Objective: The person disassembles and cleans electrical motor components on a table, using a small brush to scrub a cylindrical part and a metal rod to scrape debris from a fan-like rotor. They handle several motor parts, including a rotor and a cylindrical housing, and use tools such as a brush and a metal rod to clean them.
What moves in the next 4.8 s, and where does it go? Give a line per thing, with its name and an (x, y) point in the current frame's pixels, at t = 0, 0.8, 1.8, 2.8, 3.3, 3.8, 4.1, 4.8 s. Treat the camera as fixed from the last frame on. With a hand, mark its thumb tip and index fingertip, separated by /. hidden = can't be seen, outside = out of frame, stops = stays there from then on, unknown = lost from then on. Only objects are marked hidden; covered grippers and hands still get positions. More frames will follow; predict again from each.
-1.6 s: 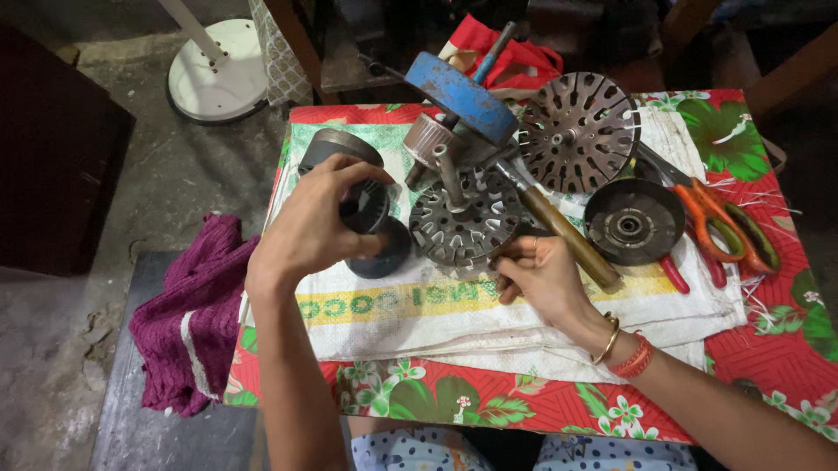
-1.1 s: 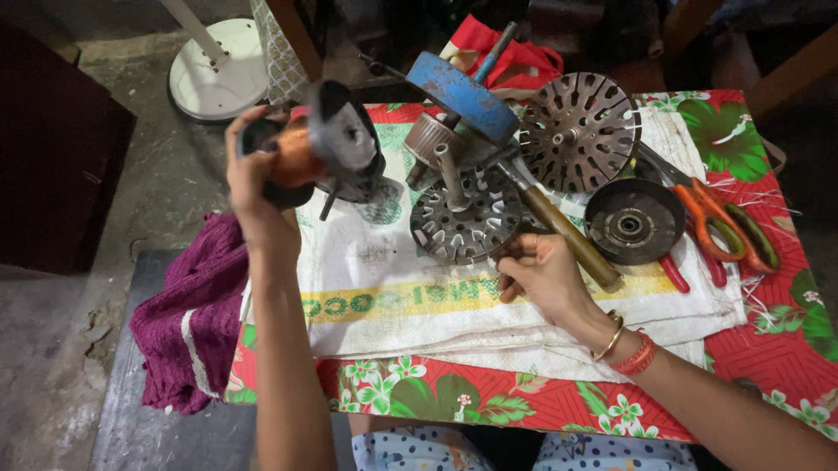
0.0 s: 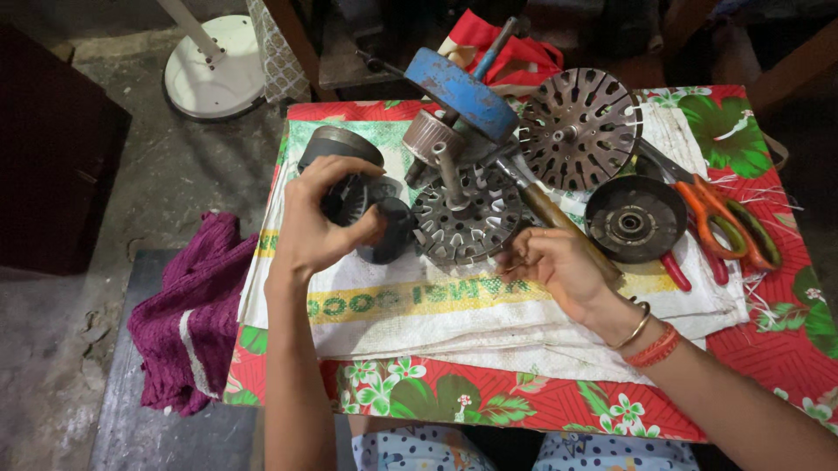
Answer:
left hand: (372, 216)/(372, 175) (360, 206)/(373, 168) (474, 244)/(488, 225) (476, 246)/(482, 226) (475, 246)/(482, 227) (473, 248)/(482, 228) (474, 247)/(481, 227) (465, 241)/(470, 218)
right hand: (528, 250)/(521, 258) (520, 246)/(515, 253) (521, 245)/(516, 253) (521, 235)/(514, 235) (522, 233)/(513, 232) (525, 232)/(516, 227) (516, 234)/(505, 229) (504, 265)/(486, 225)

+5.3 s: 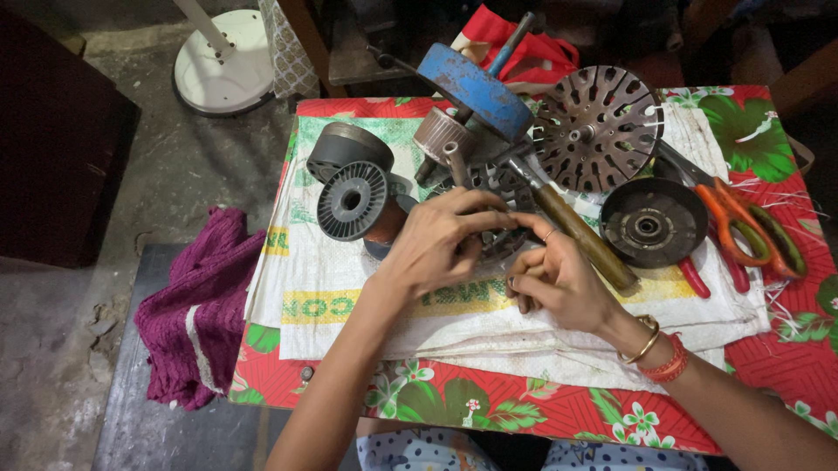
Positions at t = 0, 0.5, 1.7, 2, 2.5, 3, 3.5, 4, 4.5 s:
left hand: (467, 244)/(506, 223) (469, 245)/(501, 222) (475, 239)/(487, 229) (475, 240)/(482, 234) (471, 237)/(491, 222) (481, 244)/(498, 222) stops
right hand: (516, 282)/(509, 221) (515, 285)/(505, 225) (516, 261)/(516, 251) (511, 273)/(507, 270) (522, 255)/(518, 255) (526, 248)/(521, 248) (533, 243)/(528, 248) (537, 241)/(530, 243) (540, 233)/(532, 236)

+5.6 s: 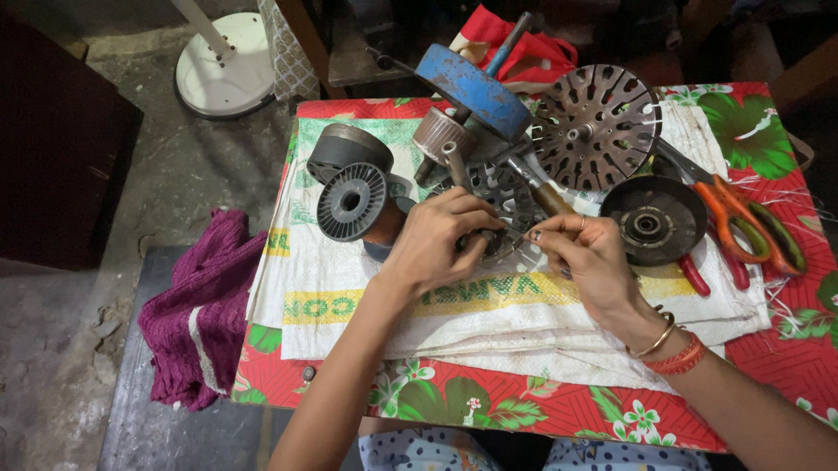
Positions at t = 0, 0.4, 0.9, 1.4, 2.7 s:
right hand: (536, 237)/(529, 237) (533, 239)/(521, 226) (524, 261)/(506, 224) (525, 262)/(509, 222) (523, 263)/(518, 232)

